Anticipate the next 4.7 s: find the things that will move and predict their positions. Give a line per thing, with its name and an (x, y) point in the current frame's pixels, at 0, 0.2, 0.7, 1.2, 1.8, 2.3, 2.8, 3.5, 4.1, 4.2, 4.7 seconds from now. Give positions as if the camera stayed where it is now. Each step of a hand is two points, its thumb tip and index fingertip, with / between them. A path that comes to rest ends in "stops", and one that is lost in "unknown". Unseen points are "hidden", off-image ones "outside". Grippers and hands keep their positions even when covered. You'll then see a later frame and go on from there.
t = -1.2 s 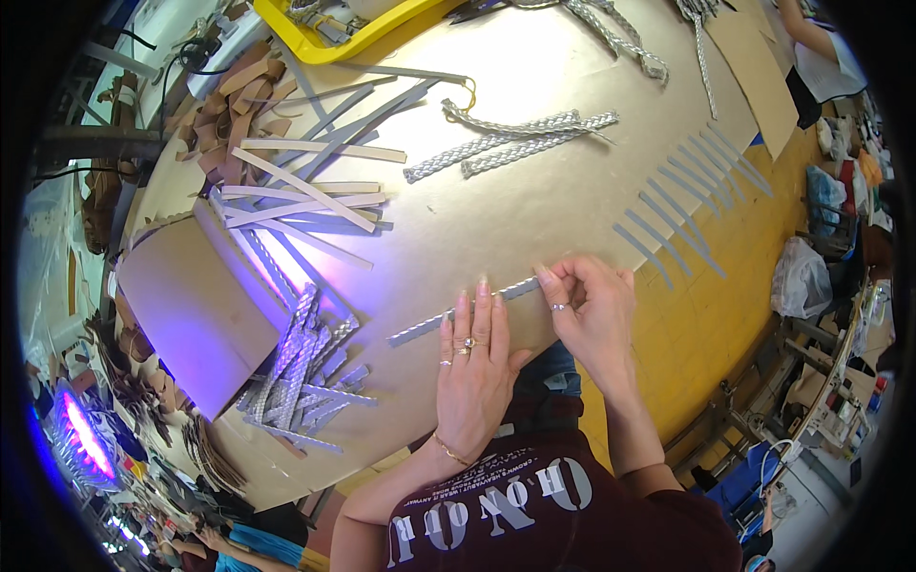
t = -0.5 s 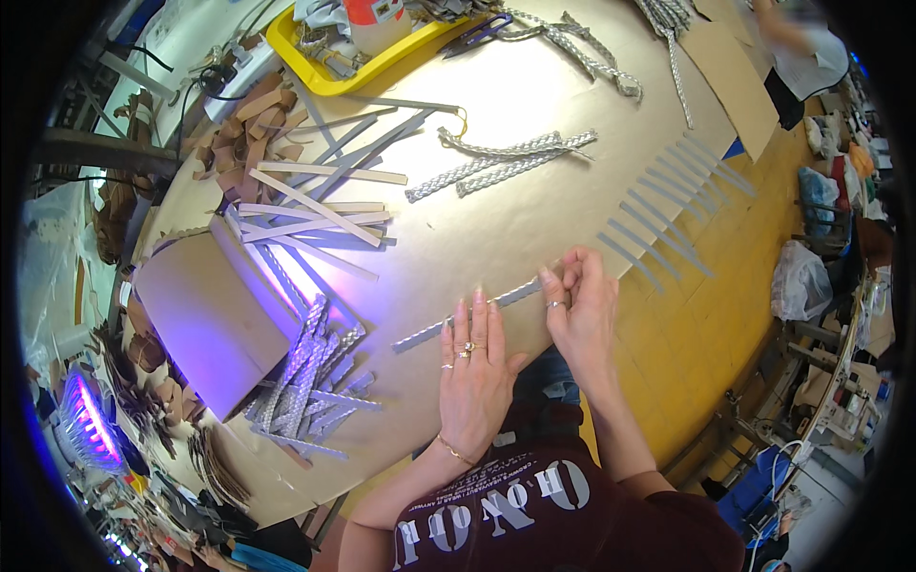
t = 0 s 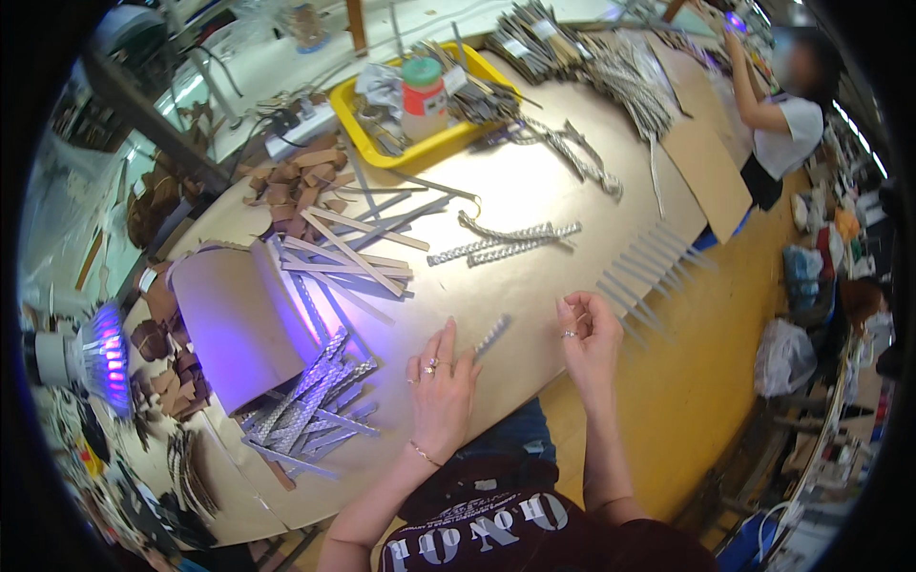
silver braided strip with grey backing: (469, 355) (484, 376) (324, 370) (337, 371) (337, 371) (324, 312) (309, 306) stops
silver braided strip: (488, 243) (488, 243) (485, 243) (496, 215) (475, 329) (485, 347) stops
thin grey backing strip: (621, 315) (621, 315) (621, 315) (621, 315) (621, 315) (621, 315) (621, 315) (604, 331) (499, 403) (495, 401) (465, 386)
left hand: (475, 372)/(469, 351) (474, 397)/(479, 381) (375, 412)/(359, 388) (488, 431)/(487, 411) (468, 447)/(472, 428) (485, 482)/(491, 466) (498, 465)/(508, 438) (498, 396)/(484, 345) (485, 411)/(482, 392) (478, 410)/(477, 398) (457, 388)/(450, 363)
right hand: (558, 304)/(566, 299) (537, 273)/(544, 262) (478, 250)/(472, 240) (504, 225)/(507, 215) (472, 318)/(475, 305) (365, 392)/(372, 380) (426, 341)/(430, 324) (610, 328)/(617, 334) (524, 409)/(536, 400) (518, 400)/(532, 384) (483, 388)/(486, 373)

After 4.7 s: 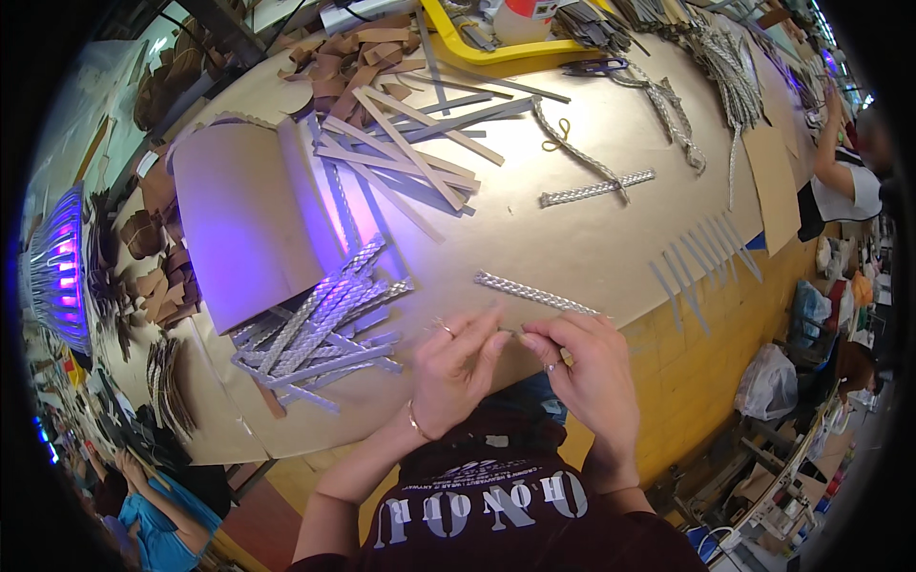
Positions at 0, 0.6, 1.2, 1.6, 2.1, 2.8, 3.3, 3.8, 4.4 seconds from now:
silver braided strip: (540, 296) (537, 299) (541, 297) (546, 296) (537, 299) (541, 301) (544, 299) (541, 298) (471, 311)
thin grey backing strip: (517, 333) (522, 297) (525, 296) (532, 299) (533, 302) (539, 304) (540, 303) (536, 303) (467, 316)
left hand: (500, 332)/(501, 301) (478, 325)/(481, 292) (473, 330)/(482, 291) (475, 328)/(484, 290) (471, 329)/(477, 290) (530, 359)/(514, 296) (531, 362)/(511, 294) (537, 362)/(535, 302) (499, 380)/(480, 318)
right hand: (531, 339)/(537, 322) (507, 291)/(516, 292) (506, 291)/(512, 292) (508, 294)/(521, 298) (539, 301)/(552, 308) (534, 297)/(548, 305) (575, 309)/(582, 317) (573, 308)/(580, 318) (506, 313)/(517, 318)

